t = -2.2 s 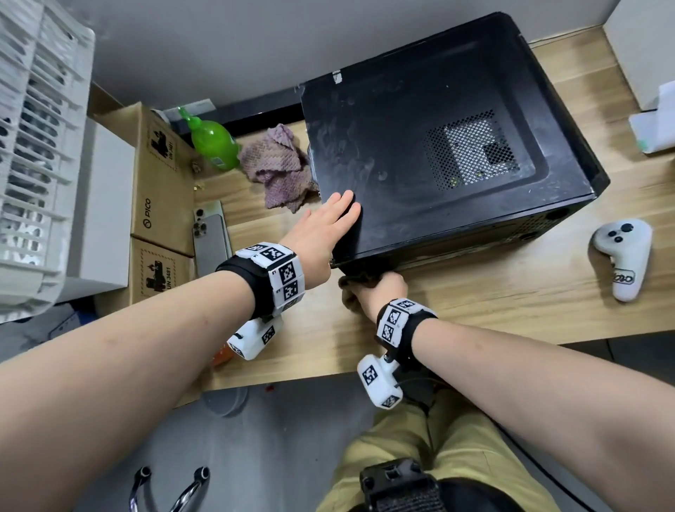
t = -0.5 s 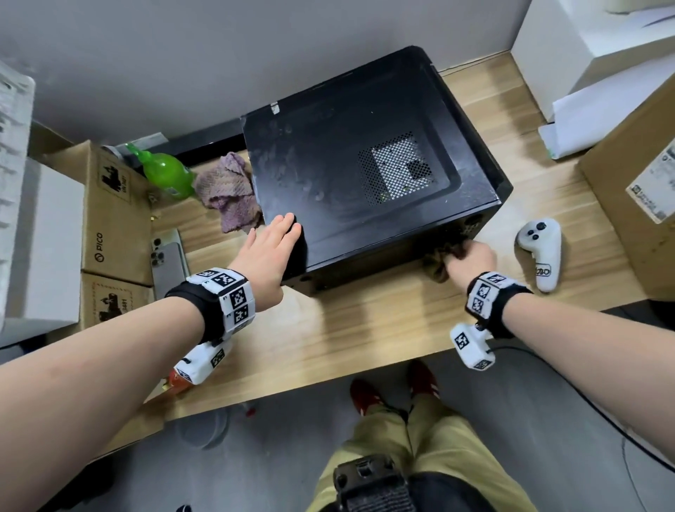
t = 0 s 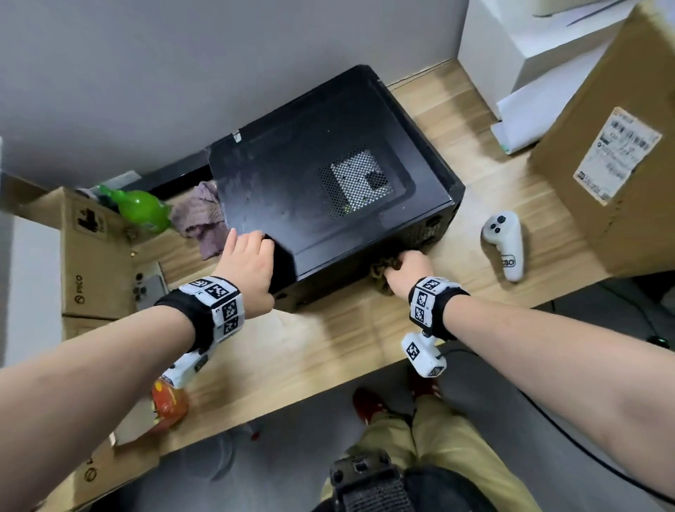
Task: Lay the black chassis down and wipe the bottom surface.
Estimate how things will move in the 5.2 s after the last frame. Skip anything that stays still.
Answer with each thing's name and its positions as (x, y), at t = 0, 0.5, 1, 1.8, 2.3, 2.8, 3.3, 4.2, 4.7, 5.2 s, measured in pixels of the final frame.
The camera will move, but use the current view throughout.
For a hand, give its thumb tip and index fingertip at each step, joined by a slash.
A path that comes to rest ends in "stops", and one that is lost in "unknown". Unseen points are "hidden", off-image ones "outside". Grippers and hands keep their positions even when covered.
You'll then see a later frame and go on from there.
olive green cloth: (383, 272) (395, 258) (411, 255) (396, 253) (389, 275) (291, 315) (294, 314) (291, 307) (300, 294) (373, 279)
left hand: (262, 295)/(266, 248) (287, 280)/(305, 220) (286, 279)/(305, 220) (285, 282)/(307, 222) (239, 291)/(250, 240) (235, 292)/(250, 243) (236, 296)/(252, 245) (230, 296)/(252, 243) (236, 293)/(251, 241) (241, 294)/(253, 240)
right hand: (388, 269)/(392, 269) (398, 257)/(402, 263) (418, 245)/(422, 250) (404, 247)/(409, 258) (394, 269)/(396, 265) (298, 313)/(292, 312) (309, 305)/(304, 302) (307, 300)/(299, 299) (314, 294)/(307, 291) (386, 270)/(385, 268)

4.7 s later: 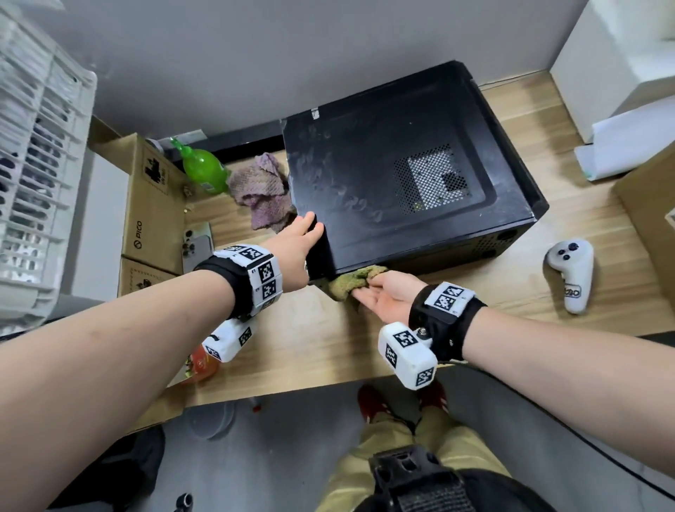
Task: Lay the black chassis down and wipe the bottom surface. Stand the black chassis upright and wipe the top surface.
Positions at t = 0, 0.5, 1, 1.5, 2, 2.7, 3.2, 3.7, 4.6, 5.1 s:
black computer chassis: (407, 174) (407, 174) (407, 174) (407, 174) (404, 181) (404, 183) (407, 196) (412, 194) (419, 151) (425, 183)
olive green cloth: (353, 281) (423, 281) (424, 271) (417, 283) (474, 195) (487, 82) (453, 84) (461, 77) outside (633, 27)
left hand: (296, 267)/(319, 218) (302, 268)/(321, 218) (309, 272)/(318, 229) (305, 269)/(318, 227) (315, 258)/(310, 250) (294, 149)/(276, 157) (286, 119)/(285, 142) (299, 83)/(305, 103) (243, 40)/(259, 72) (274, 185)/(253, 183)
right hand: (369, 283)/(360, 279) (439, 275)/(436, 272) (441, 267)/(437, 262) (430, 280)/(430, 273) (481, 177)/(473, 178) (509, 48)/(500, 64) (442, 58)/(462, 76) (448, 49)/(463, 67) outside (618, 19)/(631, 60)

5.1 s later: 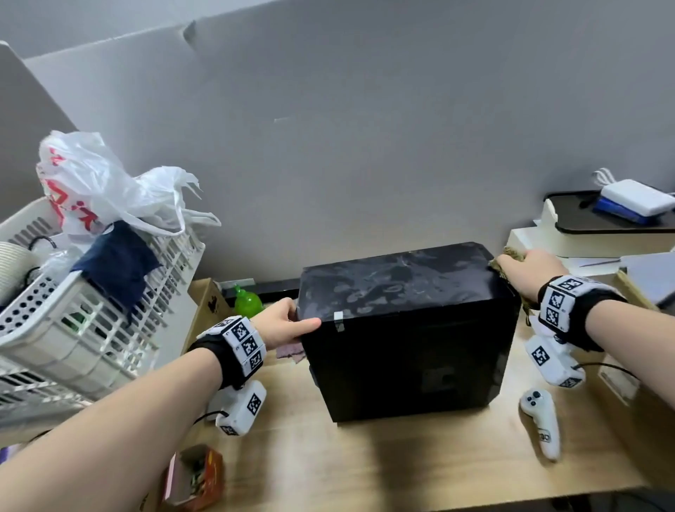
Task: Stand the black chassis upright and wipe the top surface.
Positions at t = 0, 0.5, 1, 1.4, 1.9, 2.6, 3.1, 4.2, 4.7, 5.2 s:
olive green cloth: (504, 263) (509, 277) (485, 257) (488, 259) (310, 318) (323, 288) (394, 273) (468, 264) (468, 262) (481, 273)
left hand: (317, 323)/(305, 321) (323, 347)/(301, 340) (321, 354)/(304, 326) (330, 351)/(302, 308) (322, 365)/(306, 279) (317, 358)/(306, 306) (317, 351)/(302, 309) (349, 360)/(330, 287) (333, 322)/(315, 273) (380, 301)/(377, 298)
right hand: (495, 260)/(510, 276) (497, 265)/(513, 281) (483, 251)/(495, 258) (489, 267)/(505, 247) (316, 333)/(314, 323) (330, 305)/(331, 299) (401, 272)/(399, 276) (475, 273)/(461, 272) (479, 272)/(468, 273) (483, 264)/(482, 268)

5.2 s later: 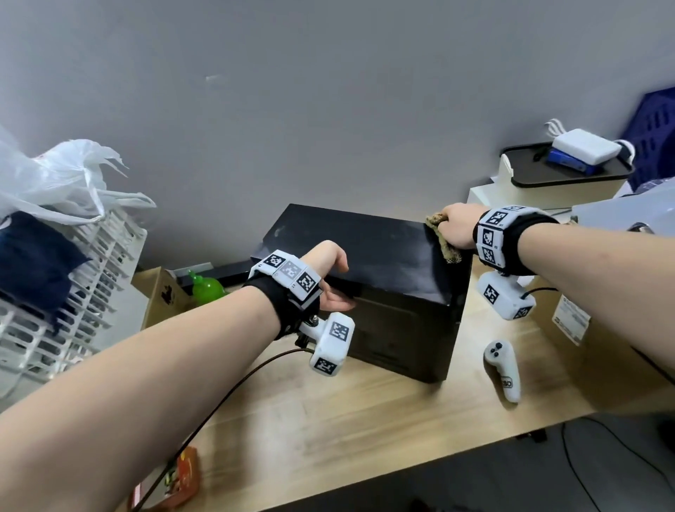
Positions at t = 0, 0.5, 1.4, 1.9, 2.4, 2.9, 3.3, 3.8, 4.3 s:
black computer chassis: (374, 290) (347, 309) (297, 324) (286, 324) stops
olive green cloth: (443, 235) (409, 297) (353, 295) (241, 336) (317, 348) (327, 309) (211, 307) (159, 415) (228, 459)
left hand: (341, 276)/(338, 273) (296, 261)/(285, 270) (241, 304)/(250, 318) (234, 288)/(247, 315) (238, 302)/(239, 320) (219, 325)/(216, 328) (198, 311)/(207, 277) (148, 397)/(144, 392) (212, 465)/(193, 458)
right hand: (444, 226)/(444, 231) (392, 268)/(411, 280) (341, 270)/(343, 284) (248, 338)/(238, 341) (329, 343)/(315, 358) (303, 292)/(301, 286) (187, 292)/(192, 307) (169, 397)/(169, 394) (236, 422)/(250, 426)

